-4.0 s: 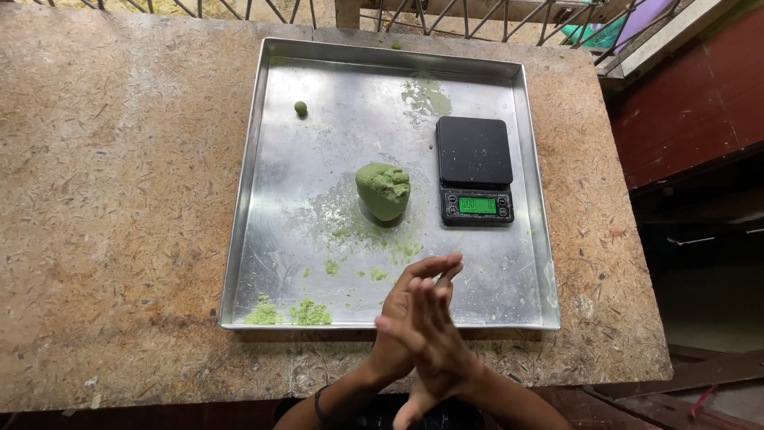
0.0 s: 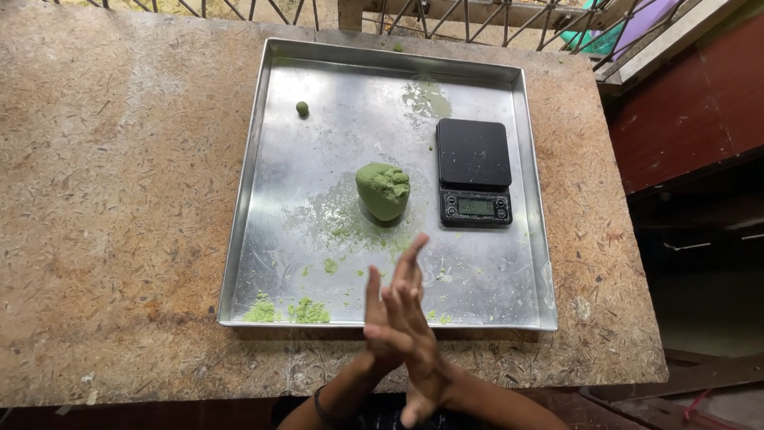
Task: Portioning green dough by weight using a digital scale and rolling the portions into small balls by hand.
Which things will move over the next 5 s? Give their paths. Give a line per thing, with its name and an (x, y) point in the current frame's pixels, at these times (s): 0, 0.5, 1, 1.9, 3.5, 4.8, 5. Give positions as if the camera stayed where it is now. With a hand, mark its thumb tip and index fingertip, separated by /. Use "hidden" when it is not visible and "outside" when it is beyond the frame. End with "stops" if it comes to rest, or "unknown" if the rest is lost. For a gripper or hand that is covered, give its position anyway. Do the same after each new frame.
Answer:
small green dough ball: hidden (409, 340) hidden hidden hidden (424, 357) hidden
left hand: (374, 269)/(426, 240) (372, 283)/(425, 247) (406, 371)/(418, 281) (383, 311)/(437, 258) (369, 314)/(410, 307) (417, 297)/(440, 279) (401, 293)/(439, 267)
right hand: (414, 402)/(396, 305) (403, 400)/(392, 300) (412, 418)/(379, 305) outside/(368, 352) (448, 412)/(381, 329) (440, 413)/(394, 313) outside/(364, 333)

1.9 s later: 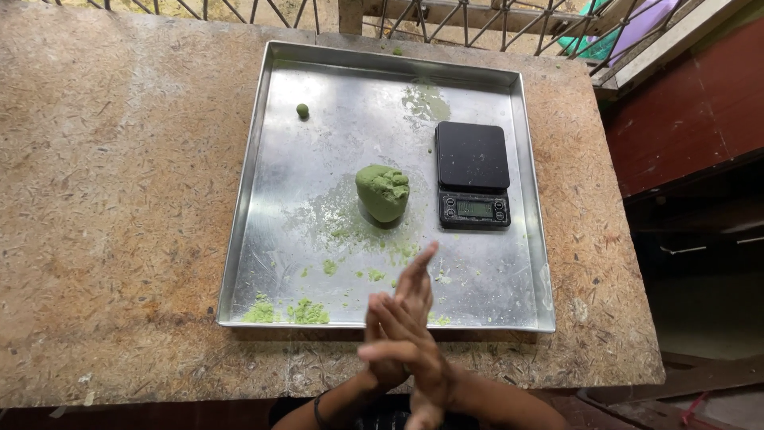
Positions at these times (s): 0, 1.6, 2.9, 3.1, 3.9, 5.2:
small green dough ball: hidden hidden (425, 353) hidden hidden (311, 108)
left hand: (385, 307)/(438, 255) (369, 310)/(411, 303) (418, 293)/(441, 276) (402, 289)/(440, 264) (404, 276)/(409, 254) (324, 107)/(322, 88)
right hand: outside/(369, 347) (449, 406)/(383, 325) (441, 408)/(395, 308) (398, 429)/(366, 328) (400, 268)/(390, 254) (380, 264)/(378, 249)

